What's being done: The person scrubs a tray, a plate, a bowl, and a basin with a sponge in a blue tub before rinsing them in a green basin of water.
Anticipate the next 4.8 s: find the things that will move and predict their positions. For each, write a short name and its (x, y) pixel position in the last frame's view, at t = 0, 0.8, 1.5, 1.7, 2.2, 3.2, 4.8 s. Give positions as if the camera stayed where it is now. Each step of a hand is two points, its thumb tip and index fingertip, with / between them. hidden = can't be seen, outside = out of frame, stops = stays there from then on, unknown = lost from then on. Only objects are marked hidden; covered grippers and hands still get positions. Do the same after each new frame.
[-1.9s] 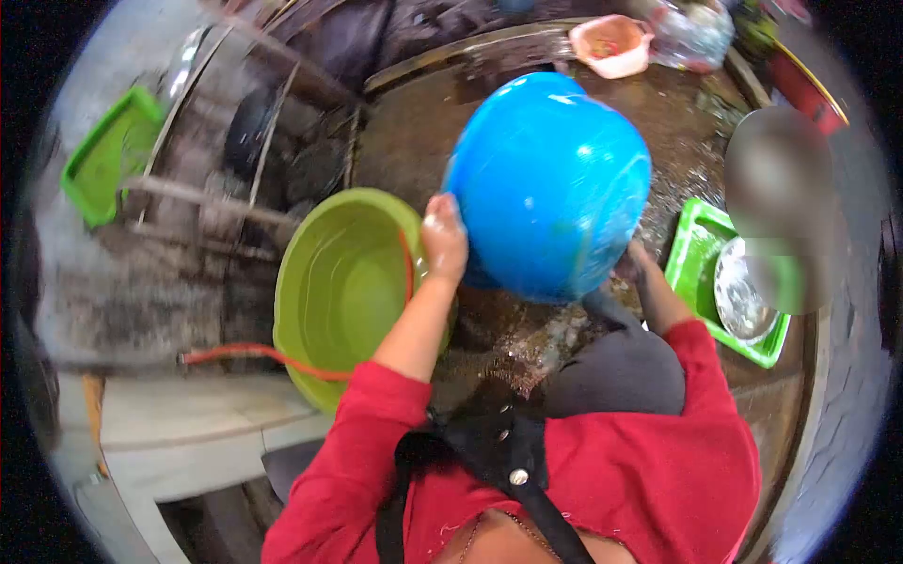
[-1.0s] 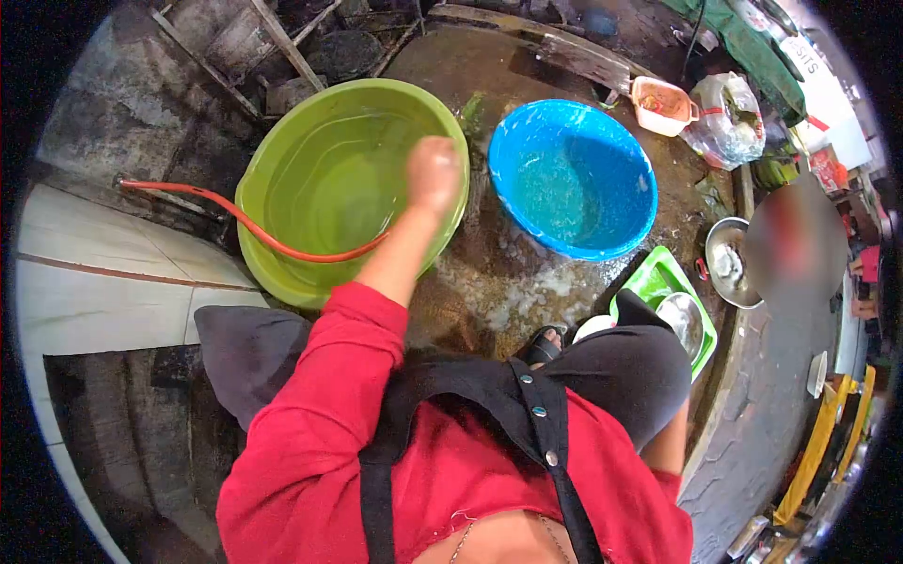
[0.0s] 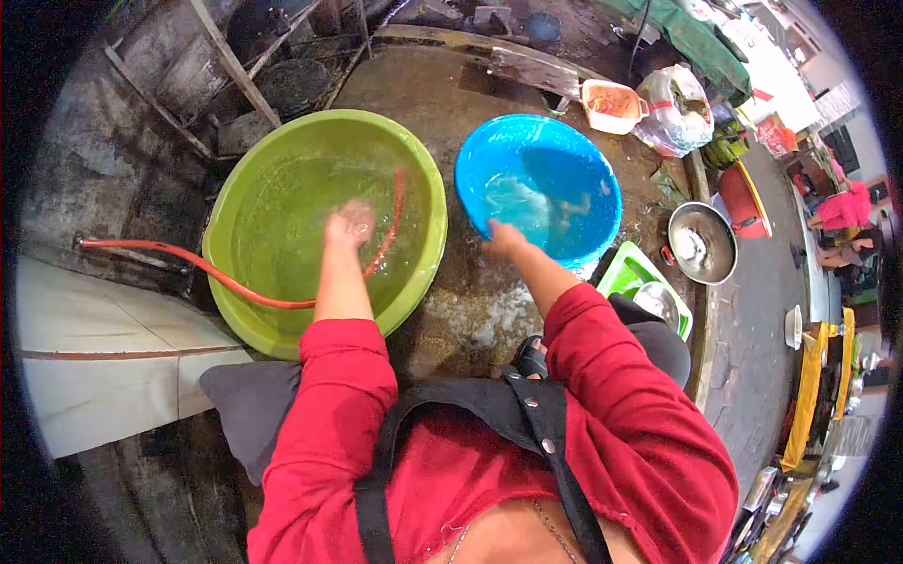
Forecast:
blue plastic basin: (539, 190) (497, 165) (516, 147) (518, 137) (545, 136) (522, 195) (501, 163)
left hand: (334, 200)/(351, 198) (356, 166)/(376, 159) (356, 188)/(372, 184) (440, 124)/(466, 125) (379, 173)/(399, 173) (364, 201)/(387, 195) (398, 166)/(422, 164)
right hand: (484, 239)/(491, 220) (532, 143)/(534, 131) (543, 132)/(554, 124) (542, 120)/(559, 116) (569, 116)/(588, 112) (520, 277)/(509, 260) (517, 149)/(531, 132)

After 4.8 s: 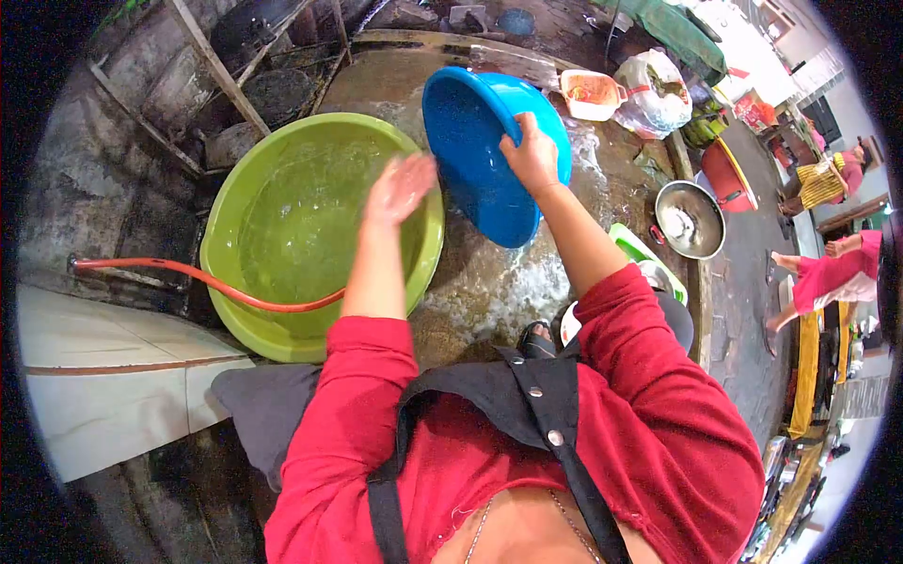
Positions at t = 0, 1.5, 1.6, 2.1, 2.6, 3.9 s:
blue plastic basin: (494, 152) (500, 185) (505, 185) (499, 186) (520, 162) (307, 200)
left hand: (393, 162)/(415, 160) (408, 151)/(430, 152) (445, 139)/(466, 145) (322, 221)/(332, 228) (427, 153)/(433, 154) (167, 230)/(171, 218)
right hand: (508, 138)/(520, 121) (494, 177)/(488, 178) (490, 158)/(481, 158) (464, 266)/(466, 249) (477, 200)/(485, 188) (374, 207)/(369, 176)

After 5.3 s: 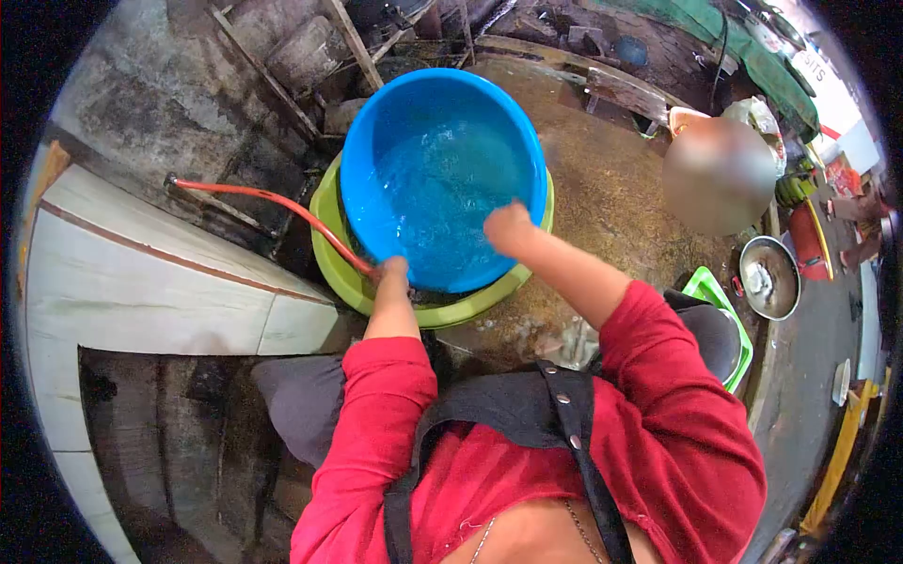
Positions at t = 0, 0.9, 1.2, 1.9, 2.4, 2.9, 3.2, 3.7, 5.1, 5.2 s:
blue plastic basin: (443, 179) (425, 115) (424, 86) (666, 173) (656, 202) stops
white floral plate: hidden hidden hidden hidden (668, 368) (650, 359) (620, 306) (587, 214) (460, 208) (471, 208)
left hand: (374, 245)/(361, 253) (466, 238)/(458, 216) (474, 218)/(474, 192) (555, 239)/(555, 198) (563, 237)/(563, 199) (561, 232)/(556, 196) (495, 202)/(482, 194) (494, 181)/(516, 185) (427, 213)/(445, 212) (432, 210)/(447, 212)
right hand: (492, 239)/(494, 230) (425, 206)/(408, 149) (536, 190)/(526, 146) (726, 239)/(724, 241) (693, 295)/(696, 303) (649, 372)/(652, 375) (648, 322)/(652, 315) (607, 209)/(605, 205) (454, 223)/(449, 204) (453, 215)/(453, 191)

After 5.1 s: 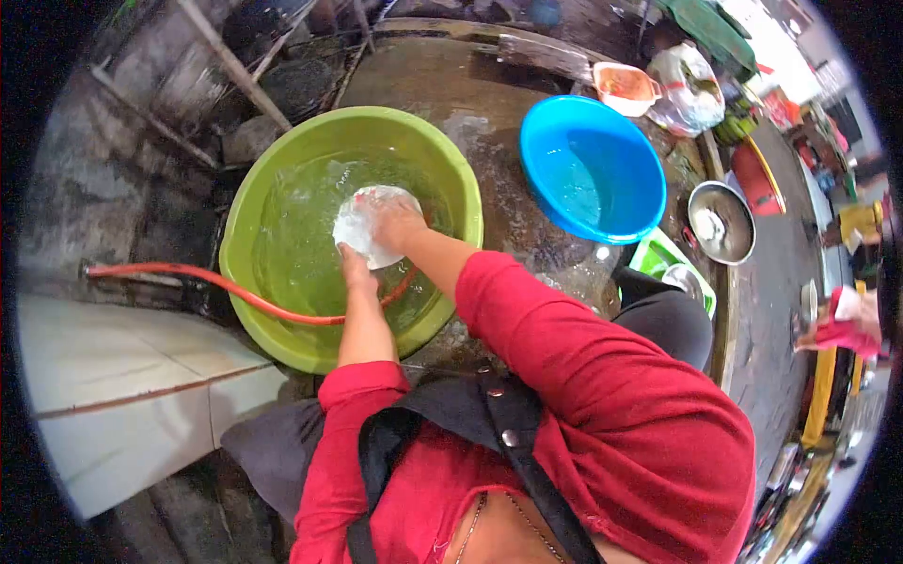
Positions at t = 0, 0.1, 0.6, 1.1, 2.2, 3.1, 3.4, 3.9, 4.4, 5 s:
white floral plate: (377, 226) (388, 225) (380, 232) (366, 184) (576, 203) (588, 181) stops
stainless steel bowl: (683, 282) (683, 282) (683, 282) hidden (680, 304) (712, 204) (540, 109) (366, 206) (365, 177) (391, 102)
left hand: (343, 239)/(363, 231) (347, 236)/(365, 231) (354, 241)/(359, 235) (337, 197)/(319, 183) (568, 198)/(550, 172) (334, 251)/(342, 253) (335, 251)/(349, 246) (336, 242)/(342, 243) (319, 204)/(318, 190) (346, 89)/(332, 63)
right hand: (374, 243)/(365, 222) (370, 235)/(365, 208) (396, 258)/(398, 252) (673, 207)/(675, 202) (667, 338)/(674, 353) (735, 251)/(743, 245) (624, 125)/(626, 91) (414, 186)/(424, 163) (427, 176)/(429, 180) (428, 152)/(426, 152)

